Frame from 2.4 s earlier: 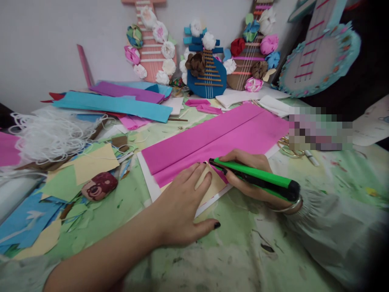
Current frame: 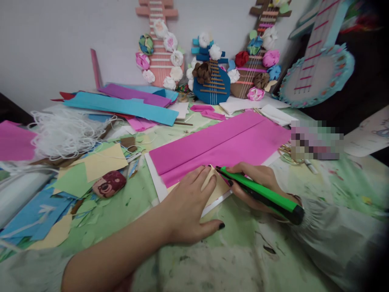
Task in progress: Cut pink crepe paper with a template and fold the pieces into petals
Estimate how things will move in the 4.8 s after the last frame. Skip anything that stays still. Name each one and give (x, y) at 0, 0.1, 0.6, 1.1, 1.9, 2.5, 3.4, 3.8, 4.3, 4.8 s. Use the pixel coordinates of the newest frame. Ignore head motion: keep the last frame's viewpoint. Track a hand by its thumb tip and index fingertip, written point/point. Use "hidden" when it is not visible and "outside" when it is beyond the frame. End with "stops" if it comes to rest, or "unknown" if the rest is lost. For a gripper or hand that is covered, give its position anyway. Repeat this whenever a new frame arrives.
green utility knife: (259, 191) (259, 191) (260, 194) (264, 197) (271, 205) (273, 208) (282, 216) (284, 216) (285, 218) (292, 225)
right hand: (234, 182)/(229, 176) (234, 182)/(229, 176) (236, 185)/(230, 178) (237, 186)/(232, 180) (243, 191)/(238, 185) (245, 196)/(240, 188) (249, 200)/(242, 191) (250, 201)/(243, 191) (251, 203)/(244, 192) (253, 205)/(246, 198)

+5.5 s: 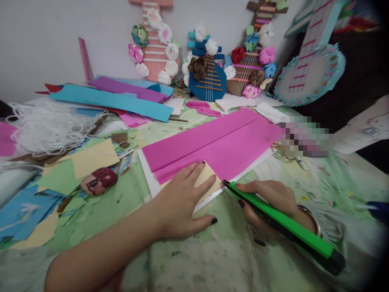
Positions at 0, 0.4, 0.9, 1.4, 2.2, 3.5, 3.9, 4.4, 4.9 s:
green utility knife: (283, 221) (284, 223) (286, 224) (276, 153) (189, 148) (188, 150) stops
pale yellow paper template: (202, 187) (202, 187) (202, 187) (202, 183) (194, 185) (193, 188) stops

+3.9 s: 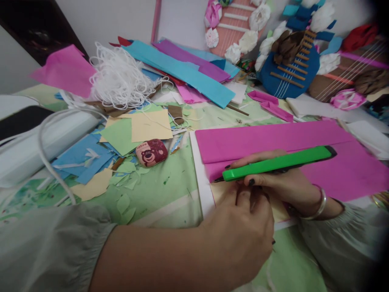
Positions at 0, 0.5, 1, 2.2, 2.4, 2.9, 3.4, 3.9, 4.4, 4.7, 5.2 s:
green utility knife: (277, 164) (276, 165) (277, 164) (283, 164) (284, 164) (286, 164) (295, 163) (300, 163) (304, 160) (312, 158) (316, 157)
right hand: (242, 179)/(234, 167) (241, 181)/(232, 169) (242, 181)/(233, 169) (247, 179)/(242, 169) (246, 179)/(241, 169) (249, 179)/(244, 168) (254, 178)/(246, 166) (258, 178)/(250, 166) (264, 178)/(257, 164) (267, 175)/(261, 162) (271, 173)/(264, 163)

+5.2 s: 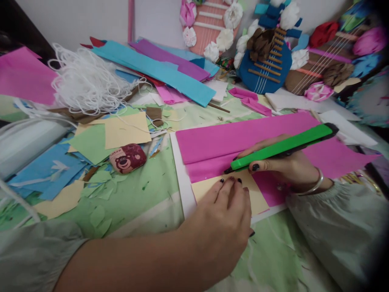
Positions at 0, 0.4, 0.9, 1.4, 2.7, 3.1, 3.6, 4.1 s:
green utility knife: (282, 148) (287, 147) (296, 145) (302, 143) (314, 137) (314, 138) (320, 134) hidden
pale yellow paper template: (230, 198) (229, 197) (228, 196) (228, 197) (227, 197) (227, 197) (226, 196) (227, 208)
left hand: (252, 228)/(250, 192) (252, 228)/(250, 192) (251, 228)/(250, 192) (251, 229)/(250, 193) (251, 228)/(249, 192) (251, 229)/(251, 193) (252, 229)/(251, 194) (253, 255)/(269, 232)
right hand: (246, 167)/(240, 158) (249, 167)/(243, 156) (254, 166)/(250, 156) (259, 164)/(252, 154) (269, 159)/(264, 152) (269, 160)/(263, 152) (272, 156)/(267, 150) outside

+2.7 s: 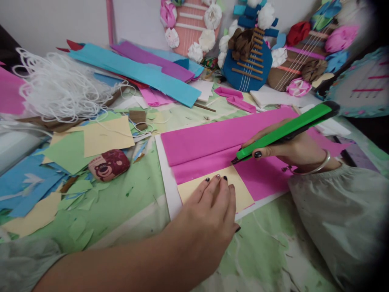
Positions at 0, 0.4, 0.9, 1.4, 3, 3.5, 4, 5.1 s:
green utility knife: (284, 131) (284, 132) (290, 128) hidden (360, 217) stops
pale yellow paper template: (216, 195) (215, 195) (215, 194) (215, 206) (148, 133) stops
small pink crepe paper rectangle: hidden hidden hidden (215, 177) (216, 190) (216, 190) (214, 186) (217, 187)
left hand: (237, 224)/(235, 189) (237, 225)/(236, 189) (238, 224)/(237, 190) (238, 250)/(252, 226) (227, 241)/(217, 227) (216, 224)/(211, 226) (220, 217)/(213, 221) (220, 205)/(215, 201)
right hand: (250, 155)/(246, 148) (251, 155)/(245, 148) (254, 152)/(249, 146) (382, 95)/(385, 87) unknown

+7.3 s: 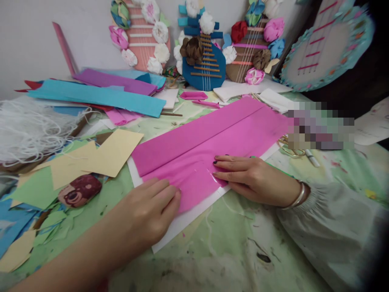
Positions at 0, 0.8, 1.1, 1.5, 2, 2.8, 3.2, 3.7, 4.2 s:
small pink crepe paper rectangle: (187, 186) (185, 186) (185, 186) (185, 186) (182, 181) (169, 163) stops
left hand: (176, 202)/(179, 201) (177, 202)/(179, 203) (176, 201)/(178, 201) (175, 202)/(179, 200) (170, 196)/(175, 196) (164, 166)/(163, 163) (164, 165)/(162, 162) (163, 164)/(162, 161) (162, 162)/(161, 159)
right hand: (226, 181)/(211, 177) (219, 178)/(202, 163) stops

